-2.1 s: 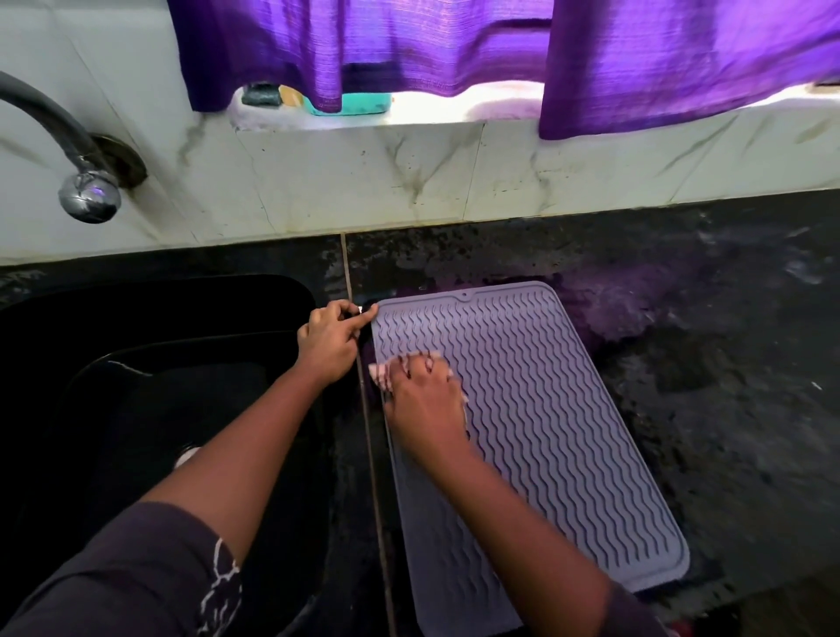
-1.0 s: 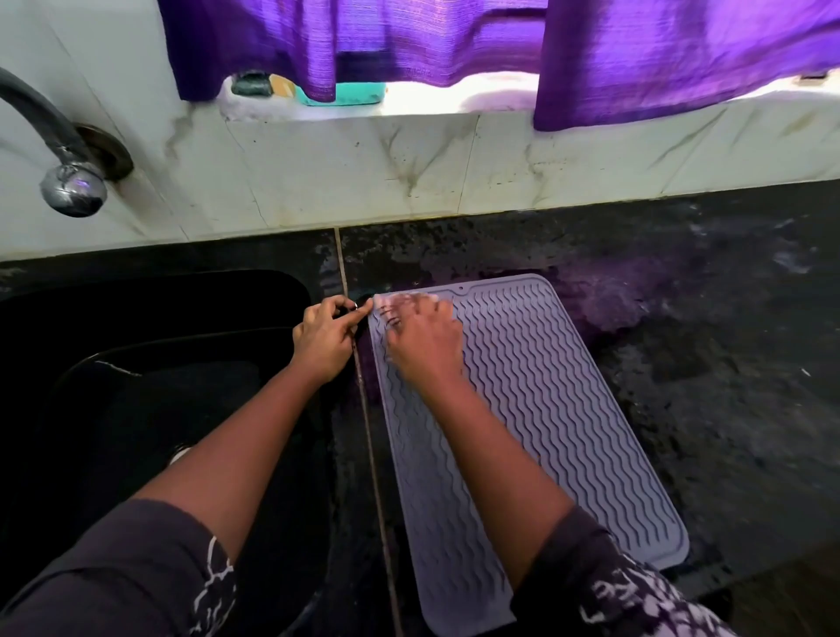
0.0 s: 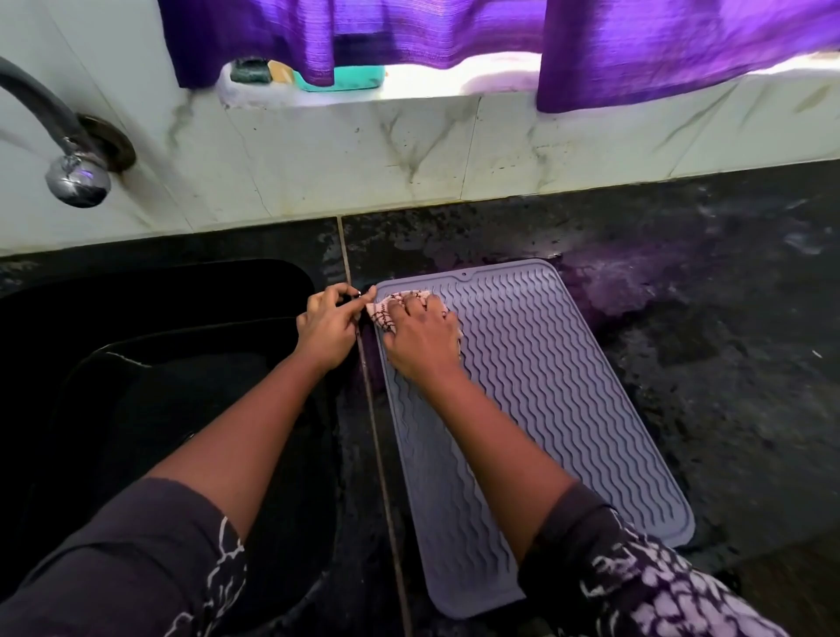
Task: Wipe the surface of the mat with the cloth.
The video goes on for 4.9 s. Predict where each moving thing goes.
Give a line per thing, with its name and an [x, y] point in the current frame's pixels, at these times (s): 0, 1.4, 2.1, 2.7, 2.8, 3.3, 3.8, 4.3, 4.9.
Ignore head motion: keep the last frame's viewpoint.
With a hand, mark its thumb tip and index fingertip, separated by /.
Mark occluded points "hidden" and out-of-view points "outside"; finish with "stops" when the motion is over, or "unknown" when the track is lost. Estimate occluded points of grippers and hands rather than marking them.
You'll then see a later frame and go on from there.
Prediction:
pink checkered cloth: [408, 313] [407, 339] [426, 415] [438, 410] [433, 362] [424, 318] [414, 378] [406, 394] [438, 447]
left hand: [353, 310]/[372, 287] [357, 310]/[372, 287] [383, 331]/[371, 295] [388, 361]/[378, 324] [388, 361]/[378, 324] [388, 361]/[379, 325] [383, 385]/[382, 344] [386, 393]/[384, 353] [400, 428]/[391, 382]
right hand: [387, 328]/[394, 300] [382, 344]/[386, 321] [411, 454]/[410, 412] [443, 425]/[443, 401] [442, 382]/[443, 359] [433, 341]/[432, 319] [430, 418]/[428, 391] [424, 443]/[413, 418] [437, 535]/[422, 493]

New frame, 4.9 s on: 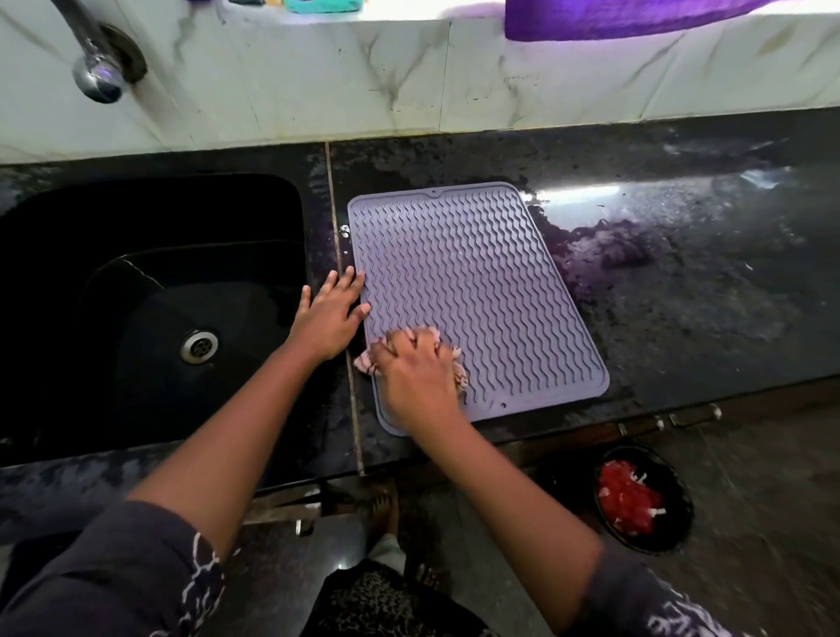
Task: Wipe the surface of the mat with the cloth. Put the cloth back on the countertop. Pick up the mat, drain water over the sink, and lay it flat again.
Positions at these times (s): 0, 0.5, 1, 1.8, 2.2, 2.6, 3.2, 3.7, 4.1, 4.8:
gray ribbed silicone mat: [466, 296] [466, 296] [466, 296] [466, 296] [466, 296] [466, 296] [459, 308] [473, 285] outside outside
pink checkered cloth: [411, 353] [494, 415] [457, 345] [513, 276] [552, 257] [591, 190] [574, 209] stops
left hand: [365, 302]/[360, 268] [365, 300]/[359, 268] [367, 298]/[361, 267] [512, 236]/[527, 243] [552, 219]/[567, 225] [616, 147]/[571, 185] [401, 201]/[373, 170] [373, 155]/[363, 160] outside outside
right hand: [384, 368]/[376, 341] [469, 430]/[467, 411] [432, 352]/[432, 320] [517, 243]/[528, 211] [599, 192]/[615, 192] [615, 159]/[642, 135] [499, 192]/[492, 169] [493, 144]/[488, 140] outside outside

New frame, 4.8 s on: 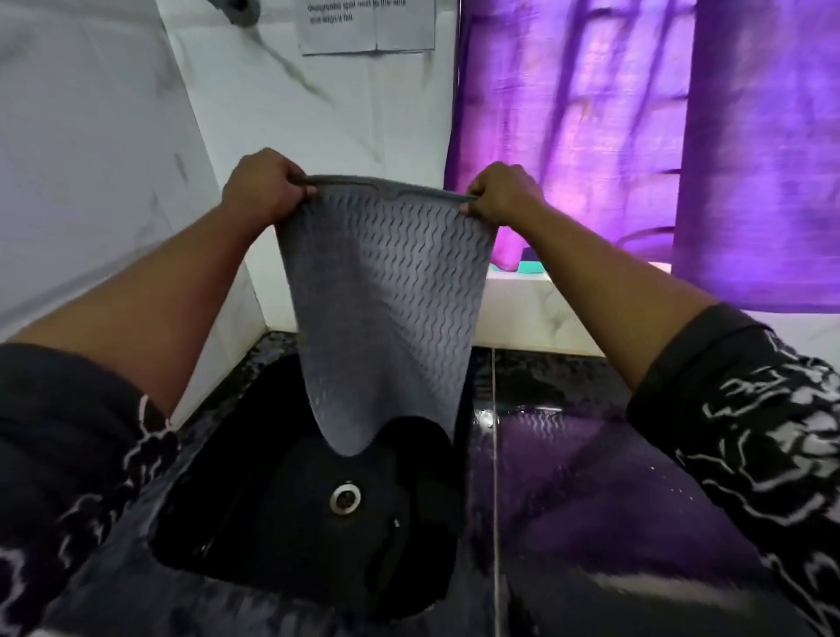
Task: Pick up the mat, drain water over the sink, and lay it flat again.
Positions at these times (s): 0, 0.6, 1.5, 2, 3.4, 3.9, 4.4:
gray ribbed silicone mat: [383, 309] [723, 380] [620, 494] [606, 510] [615, 518] stops
left hand: [311, 186]/[305, 185] [530, 194]/[524, 183] [540, 349]/[536, 351] [514, 423]/[507, 409] [529, 626]/outside [566, 446]/[538, 413] [585, 441]/[552, 399]
right hand: [460, 202]/[462, 194] outside/[839, 183] [689, 360]/[679, 351] [667, 443]/[662, 429] outside [667, 469]/[679, 460] [607, 447]/[628, 412]

